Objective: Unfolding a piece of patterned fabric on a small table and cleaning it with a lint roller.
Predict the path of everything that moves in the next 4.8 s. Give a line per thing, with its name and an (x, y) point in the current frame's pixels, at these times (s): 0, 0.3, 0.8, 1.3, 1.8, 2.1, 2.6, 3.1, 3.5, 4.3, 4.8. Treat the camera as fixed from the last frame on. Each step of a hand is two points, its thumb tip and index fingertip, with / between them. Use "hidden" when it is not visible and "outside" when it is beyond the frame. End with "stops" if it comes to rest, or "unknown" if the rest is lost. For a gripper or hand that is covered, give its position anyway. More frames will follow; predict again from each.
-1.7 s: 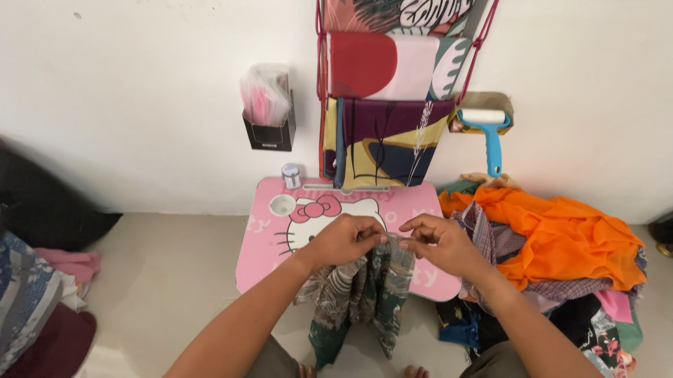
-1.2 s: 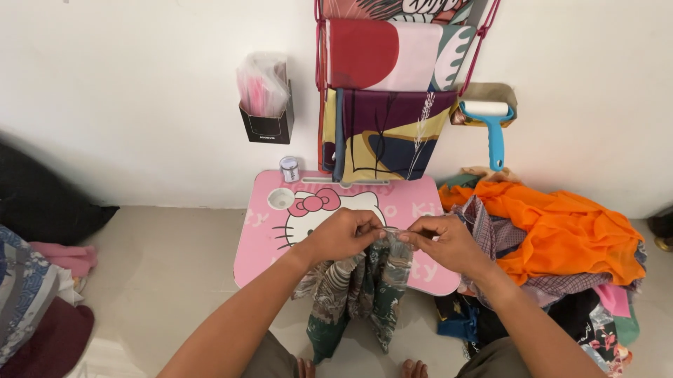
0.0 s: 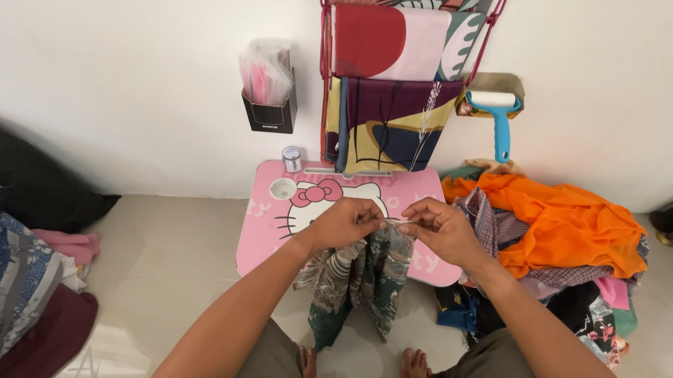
green and brown patterned fabric: (357, 275) (357, 273) (357, 275) (356, 278) (362, 272) (363, 273) (366, 273) (368, 281) (363, 277) (373, 265) (392, 274)
left hand: (381, 224)/(381, 224) (382, 226)/(383, 226) (385, 222)/(388, 217) (389, 199)/(390, 206) (390, 227)/(391, 212) (386, 226)/(388, 221) (384, 211)/(381, 210) (393, 221)/(392, 221) (386, 223)/(393, 217) (360, 225)/(361, 217) (318, 251)/(313, 236)
right hand: (402, 228)/(403, 212) (403, 226)/(398, 218) (407, 227)/(397, 235) (372, 245)/(377, 238) (384, 231)/(387, 225) (386, 228)/(390, 223) (394, 213)/(392, 228) (396, 207)/(396, 225) (398, 213)/(393, 223) (424, 223)/(419, 227) (453, 240)/(450, 238)

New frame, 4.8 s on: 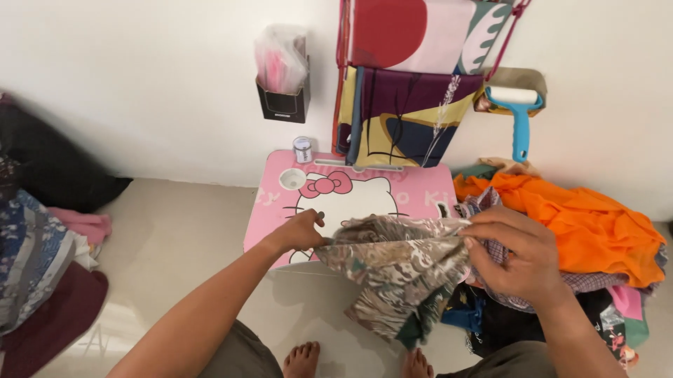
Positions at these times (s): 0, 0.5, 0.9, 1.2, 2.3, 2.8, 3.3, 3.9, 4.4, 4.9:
green and brown patterned fabric: (400, 269) (417, 290) (412, 272) (424, 253) (407, 255) (376, 249) (363, 244) (368, 246) (383, 249) (386, 247)
left hand: (325, 242)/(321, 227) (340, 282)/(340, 279) (336, 254)/(331, 255) (321, 231)/(323, 227) (298, 216)/(303, 212) (258, 191)/(265, 193) (243, 177)/(250, 175) (246, 178)/(259, 172) (266, 190)/(273, 185) (260, 189)/(272, 188)
right hand: (464, 237)/(461, 235) (479, 238)/(478, 230) (503, 221)/(502, 214) (533, 200)/(527, 197) (528, 200)/(526, 205) (514, 219)/(510, 215) (503, 227)/(498, 220) (508, 225)/(503, 217) (520, 223)/(514, 217) (520, 219)/(513, 211)

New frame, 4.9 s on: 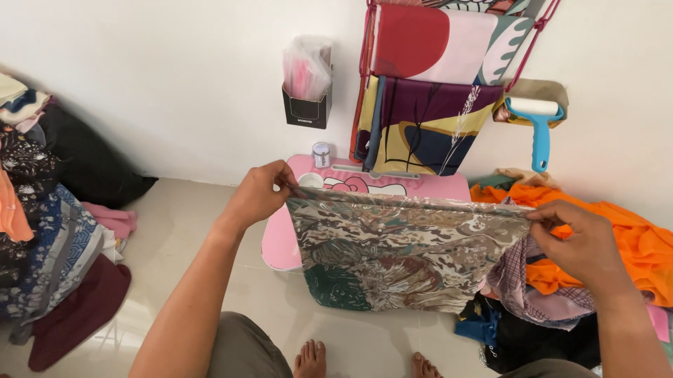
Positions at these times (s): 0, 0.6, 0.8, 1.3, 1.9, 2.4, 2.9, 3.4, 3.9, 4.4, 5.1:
green and brown patterned fabric: (400, 250) (401, 250) (400, 249) (401, 247) (401, 251) (407, 248) (402, 251) (412, 258) (388, 249) (403, 242) (400, 250)
left hand: (279, 189)/(291, 188) (291, 193)/(293, 194) (287, 191)/(293, 186) (283, 185)/(288, 184) (279, 190)/(297, 196) (283, 196)/(284, 193) (277, 193)/(277, 196) (270, 190)/(261, 200) (273, 186)/(268, 183) (285, 185)/(281, 186) (266, 193)/(259, 196)
right hand: (536, 227)/(529, 220) (539, 226)/(533, 219) (538, 227)/(531, 220) (554, 227)/(546, 221) (549, 223)/(543, 218) (557, 220)/(553, 215) (558, 231)/(562, 229) (584, 238)/(590, 233) (554, 227)/(551, 227) (552, 220)/(553, 216) (558, 241)/(552, 209)

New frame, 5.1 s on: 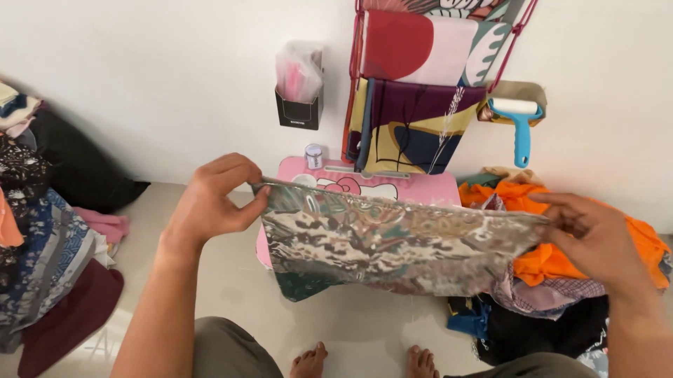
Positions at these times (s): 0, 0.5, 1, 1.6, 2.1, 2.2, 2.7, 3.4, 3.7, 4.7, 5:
green and brown patterned fabric: (391, 242) (386, 253) (391, 232) (390, 241) (389, 249) (380, 253) (389, 235) (379, 191) (375, 183) (369, 229) (367, 219)
left hand: (261, 188)/(255, 190) (267, 189)/(266, 185) (267, 177)/(266, 176) (272, 178)/(274, 152) (264, 198)/(266, 200) (259, 214)/(258, 220) (289, 160)/(286, 164) (299, 112)/(296, 112) (301, 114)/(298, 112) (296, 221)/(296, 220) (290, 226)/(290, 221)
right hand: (540, 230)/(534, 200) (523, 217)/(521, 213) (539, 213)/(537, 206) (536, 211)/(535, 210) (533, 233)/(523, 230) (532, 258)/(521, 257) (517, 192)/(513, 194) (481, 135)/(485, 130) (484, 140)/(491, 133) (441, 232)/(441, 227) (442, 238)/(440, 232)

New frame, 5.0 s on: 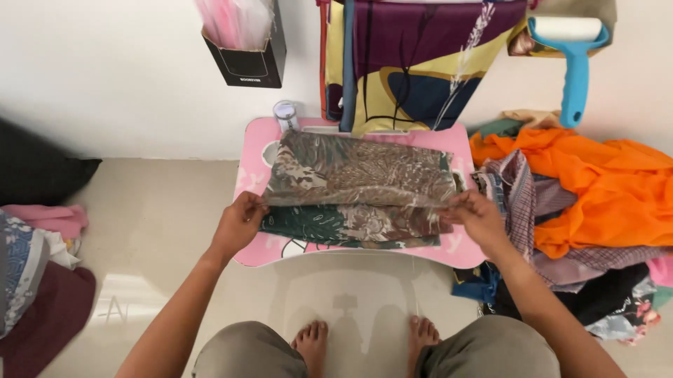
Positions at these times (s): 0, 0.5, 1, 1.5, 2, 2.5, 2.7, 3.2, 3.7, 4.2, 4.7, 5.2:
green and brown patterned fabric: (357, 193) (358, 191) (355, 207) (371, 211) (387, 261) (369, 265) (368, 271) (373, 232) (360, 160) (359, 191) (358, 204) (356, 205)
left hand: (264, 210)/(264, 203) (261, 222)/(262, 214) (237, 175)/(235, 158) (41, 165)/(2, 150) (99, 252)/(96, 247) (158, 267)/(166, 259) (183, 279)/(189, 271) (215, 190)/(211, 192) (258, 61)/(253, 58) (259, 160)/(256, 150) (259, 159)/(260, 149) (253, 208)/(254, 201)
right hand: (449, 209)/(447, 200) (454, 222)/(449, 214) (501, 181)/(499, 177) outside (658, 225)/(649, 219) (600, 247)/(587, 235) (577, 271)/(565, 263) (552, 196)/(550, 184) (496, 64)/(500, 55) (470, 149)/(473, 137) (465, 164)/(460, 157) (482, 208)/(474, 202)

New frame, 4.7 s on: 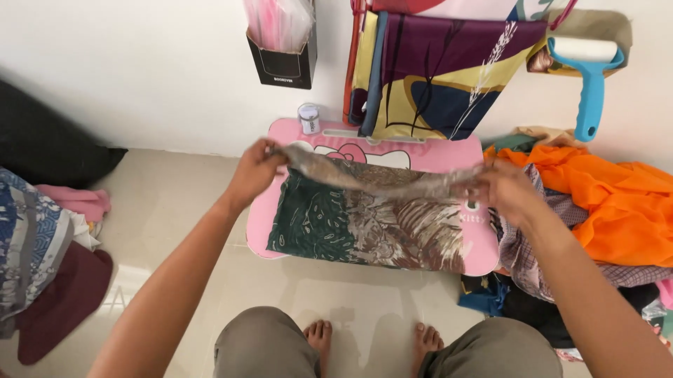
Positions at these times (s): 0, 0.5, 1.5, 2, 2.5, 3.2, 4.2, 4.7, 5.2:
green and brown patterned fabric: (370, 208) (369, 208) (365, 211) (366, 214) (364, 217) (363, 221) (363, 221) (358, 226) (377, 223)
left hand: (282, 156)/(283, 148) (273, 201)/(276, 195) (271, 218)/(273, 207) (269, 252)/(276, 243) (269, 244)/(271, 241) (288, 269)/(298, 241) (275, 262)/(285, 253) (265, 242)/(270, 232) (304, 163)/(298, 161)
right hand: (478, 174)/(473, 167) (493, 217)/(486, 211) (466, 239)/(461, 231) (461, 262)/(457, 256) (461, 263)/(453, 258) (428, 283)/(433, 254) (429, 264)/(420, 247) (456, 267)/(440, 243) (450, 178)/(459, 169)

